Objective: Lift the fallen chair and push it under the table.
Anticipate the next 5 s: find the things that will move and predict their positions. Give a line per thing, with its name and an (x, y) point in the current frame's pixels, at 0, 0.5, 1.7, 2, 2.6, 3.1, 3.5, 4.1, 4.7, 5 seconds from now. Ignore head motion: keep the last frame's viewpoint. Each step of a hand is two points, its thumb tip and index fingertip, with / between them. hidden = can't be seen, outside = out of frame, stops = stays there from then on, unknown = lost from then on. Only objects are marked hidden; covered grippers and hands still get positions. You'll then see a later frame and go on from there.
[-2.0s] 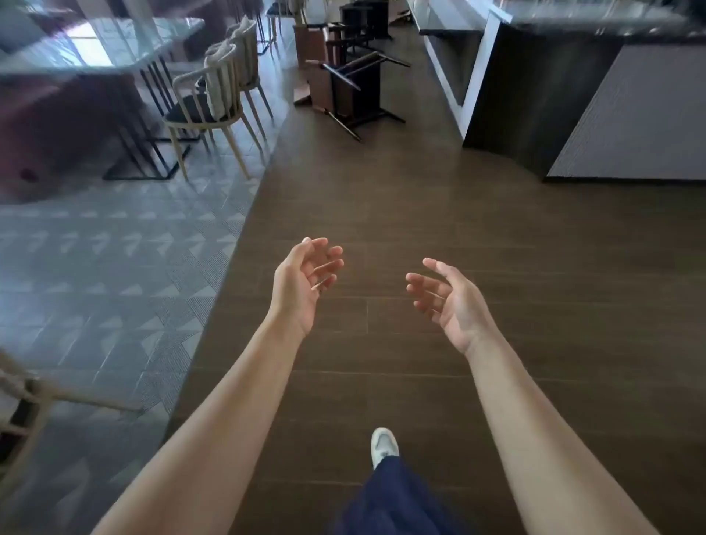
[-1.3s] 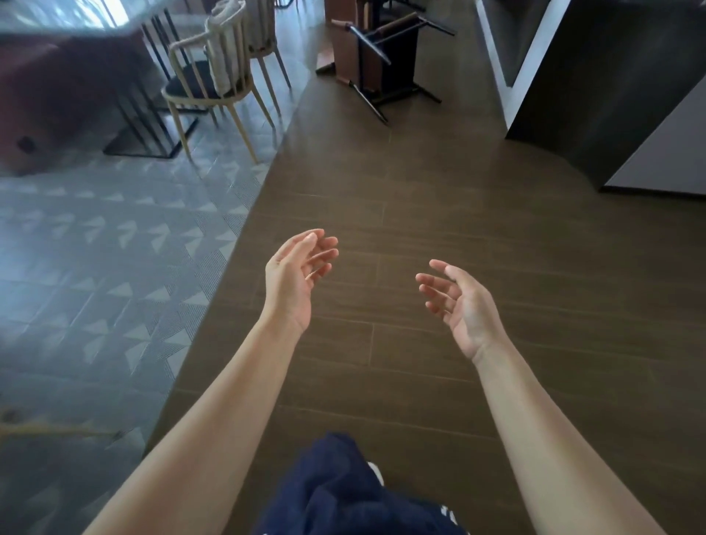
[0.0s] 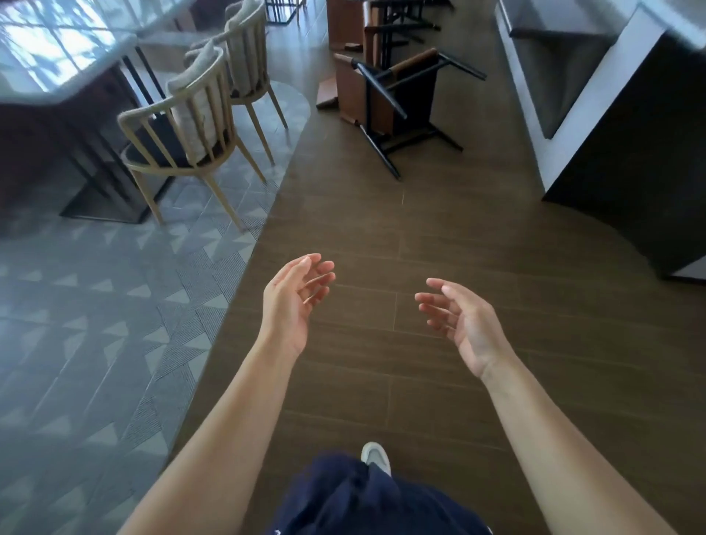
left hand: (310, 262)/(320, 258) (298, 168)/(307, 165) (305, 35)/(311, 34) (301, 26)/(307, 24) (301, 0)/outside outside outside (318, 3)/(322, 2) (330, 36)/(333, 45) (332, 46)/(334, 52)
right hand: (443, 288)/(426, 282) (394, 185)/(383, 183) (366, 44)/(358, 43) (355, 34)/(348, 34) (345, 7)/(340, 6) outside outside (343, 9)/(340, 9) (337, 51)/(342, 49) (337, 58)/(340, 56)

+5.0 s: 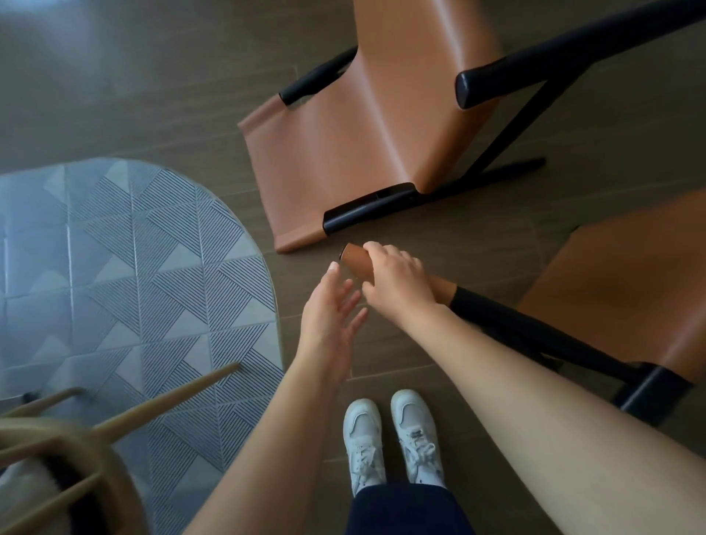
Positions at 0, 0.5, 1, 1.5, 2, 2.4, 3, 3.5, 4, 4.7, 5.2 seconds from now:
brown leather chair with black legs: (587, 309) (587, 312) (638, 328) outside outside outside outside outside outside outside outside
left hand: (338, 265)/(347, 269) (344, 254)/(363, 257) (380, 287)/(404, 305) (614, 424)/(666, 447) unknown
right hand: (365, 278)/(366, 242) (370, 265)/(374, 248) (407, 316)/(414, 279) (705, 466)/outside unknown

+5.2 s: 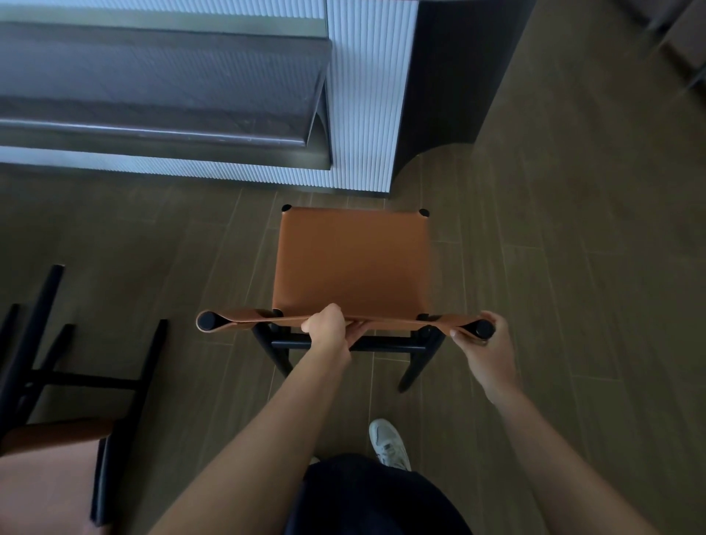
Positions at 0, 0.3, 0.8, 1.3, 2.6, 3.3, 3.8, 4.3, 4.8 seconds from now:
brown leather chair with black legs: (350, 292) (353, 291) (354, 291) (358, 287) (259, 167) (158, 127) (147, 138) (144, 145) (178, 153)
left hand: (341, 315)/(326, 311) (336, 315)/(323, 311) (276, 306)/(279, 309) (272, 329)/(274, 318) (194, 152)/(187, 143) (93, 113)/(85, 107) (94, 119)/(82, 113) (90, 141)/(81, 131) (124, 151)/(123, 147)
right hand: (452, 330)/(478, 313) (450, 331)/(468, 319) (422, 316)/(416, 315) (416, 330)/(414, 315) (343, 154)/(345, 145) (222, 115)/(230, 107) (215, 126)/(225, 126) (215, 148)/(215, 140) (231, 156)/(233, 151)

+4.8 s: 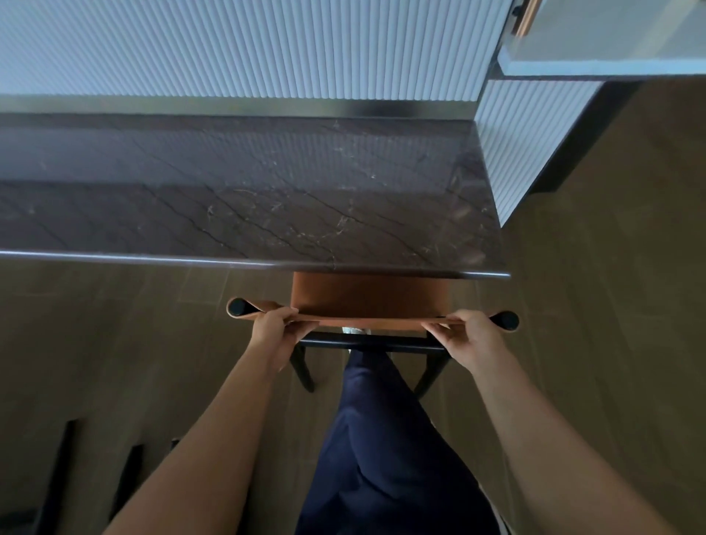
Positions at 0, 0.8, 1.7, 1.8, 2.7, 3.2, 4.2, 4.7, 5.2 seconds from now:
brown leather chair with black legs: (371, 315) (383, 319) (354, 261) stops
brown leather chair with black legs: (138, 474) (138, 474) (138, 474) (138, 474) (138, 474) (138, 474) (138, 474) outside outside
left hand: (296, 315)/(294, 310) (294, 305)/(300, 310) outside outside unknown
right hand: (443, 317)/(446, 310) (459, 302)/(452, 307) (451, 511)/(421, 507) outside outside outside outside outside outside

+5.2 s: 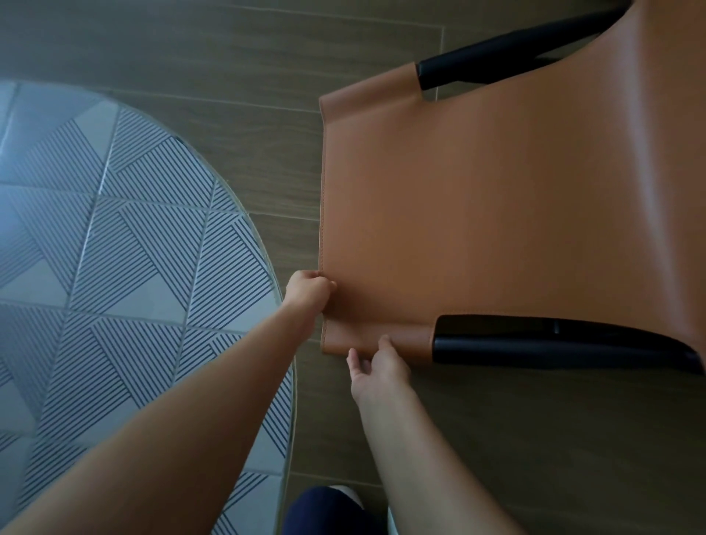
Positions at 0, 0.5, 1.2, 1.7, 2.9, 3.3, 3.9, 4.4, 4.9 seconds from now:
brown leather chair with black legs: (601, 199) outside hidden hidden hidden hidden hidden hidden hidden
left hand: (330, 289)/(339, 285) (333, 270)/(331, 272) unknown
right hand: (380, 330)/(375, 346) (410, 343)/(394, 359) unknown

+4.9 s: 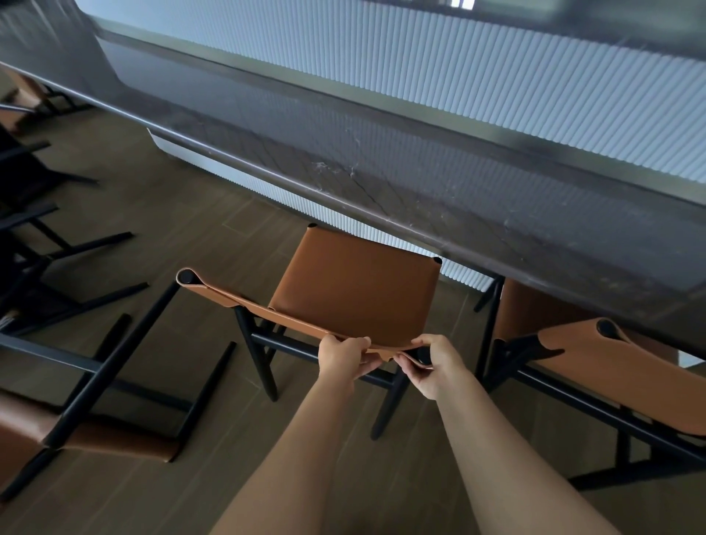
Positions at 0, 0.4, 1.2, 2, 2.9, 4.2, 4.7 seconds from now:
brown leather chair with black legs: (340, 309) (337, 310) (337, 310) (337, 308) (345, 279) (386, 286) (387, 283)
left hand: (363, 343)/(353, 337) (336, 335)/(334, 352) (257, 286)/(263, 297) (264, 294)/(266, 291) (282, 234)/(287, 232) (339, 245)/(338, 234) (344, 235)/(342, 225)
right hand: (406, 347)/(400, 346) (436, 357)/(390, 382) (350, 328)/(345, 337) (358, 327)/(373, 321) (376, 267)/(392, 266) (427, 280)/(436, 281) (430, 266)/(439, 268)

